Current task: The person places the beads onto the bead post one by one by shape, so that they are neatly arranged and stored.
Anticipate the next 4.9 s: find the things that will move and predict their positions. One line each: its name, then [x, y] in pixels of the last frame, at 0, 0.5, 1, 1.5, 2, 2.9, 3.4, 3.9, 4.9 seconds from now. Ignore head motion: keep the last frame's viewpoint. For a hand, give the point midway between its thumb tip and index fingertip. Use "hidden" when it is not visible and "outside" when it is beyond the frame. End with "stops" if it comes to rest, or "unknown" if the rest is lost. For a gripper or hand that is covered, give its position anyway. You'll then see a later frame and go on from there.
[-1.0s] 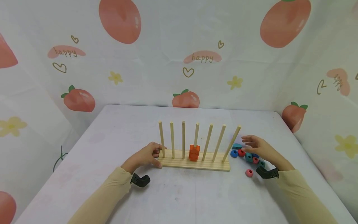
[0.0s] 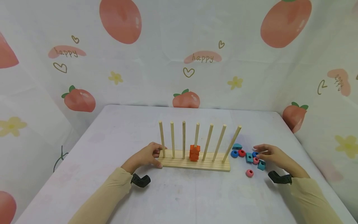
round blue bead: [255, 154] [255, 153] [256, 147] [251, 130] [252, 116] [221, 121] [214, 121] [212, 124] [207, 148]
right hand: [254, 153] [253, 156] [253, 147] [249, 129] [250, 116] [219, 120] [212, 120] [209, 124] [204, 148]

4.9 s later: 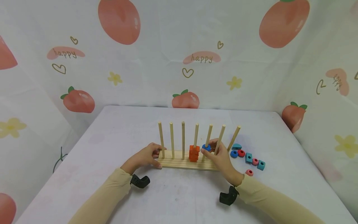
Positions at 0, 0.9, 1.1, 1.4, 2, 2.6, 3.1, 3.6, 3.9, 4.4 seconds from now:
round blue bead: [206, 148] [204, 155] [204, 156] [203, 158] stops
right hand: [203, 148] [202, 155] [202, 155] [202, 156] [202, 155] [212, 129] [237, 128] [256, 126] [244, 136] [236, 153]

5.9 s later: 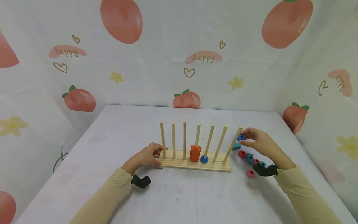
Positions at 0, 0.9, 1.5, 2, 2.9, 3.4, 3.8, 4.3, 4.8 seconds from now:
round blue bead: [241, 138] [241, 116] [224, 121] [215, 126] [212, 131] [208, 146] [206, 153] [206, 157] [205, 157]
right hand: [239, 140] [238, 116] [221, 120] [212, 126] [208, 131] [205, 146] [203, 154] [202, 157] [203, 157]

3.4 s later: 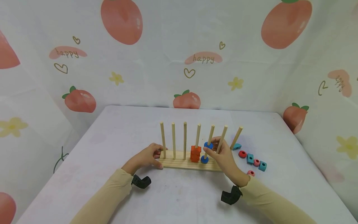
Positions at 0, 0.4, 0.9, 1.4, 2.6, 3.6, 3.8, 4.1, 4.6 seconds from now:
round blue bead: [209, 146] [206, 153] [206, 157] stops
right hand: [205, 147] [204, 154] [203, 157] [203, 157] [216, 120] [254, 133] [257, 140] [248, 150] [245, 148]

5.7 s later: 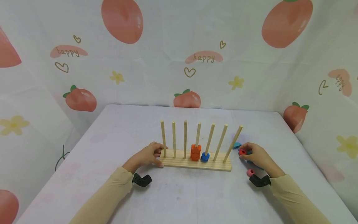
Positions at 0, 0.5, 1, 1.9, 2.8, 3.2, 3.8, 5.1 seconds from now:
round red bead: [242, 152] [245, 144] [248, 114] [217, 122] [213, 125] [212, 130] [208, 146] [206, 153]
right hand: [239, 154] [241, 146] [244, 113] [212, 122] [210, 124] [210, 129] [206, 146] [204, 153]

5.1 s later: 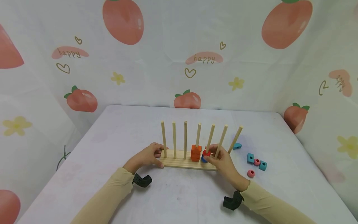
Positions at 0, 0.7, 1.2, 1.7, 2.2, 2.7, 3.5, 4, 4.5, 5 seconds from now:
teal angular bead: [237, 146] [237, 146] [237, 146] [237, 146] [237, 146] [237, 146] [237, 136] [242, 115] [235, 117] [227, 123]
right hand: [205, 154] [221, 132] [251, 128] [251, 127] [239, 138] [235, 145] [236, 139] [240, 116] [232, 118] [224, 124]

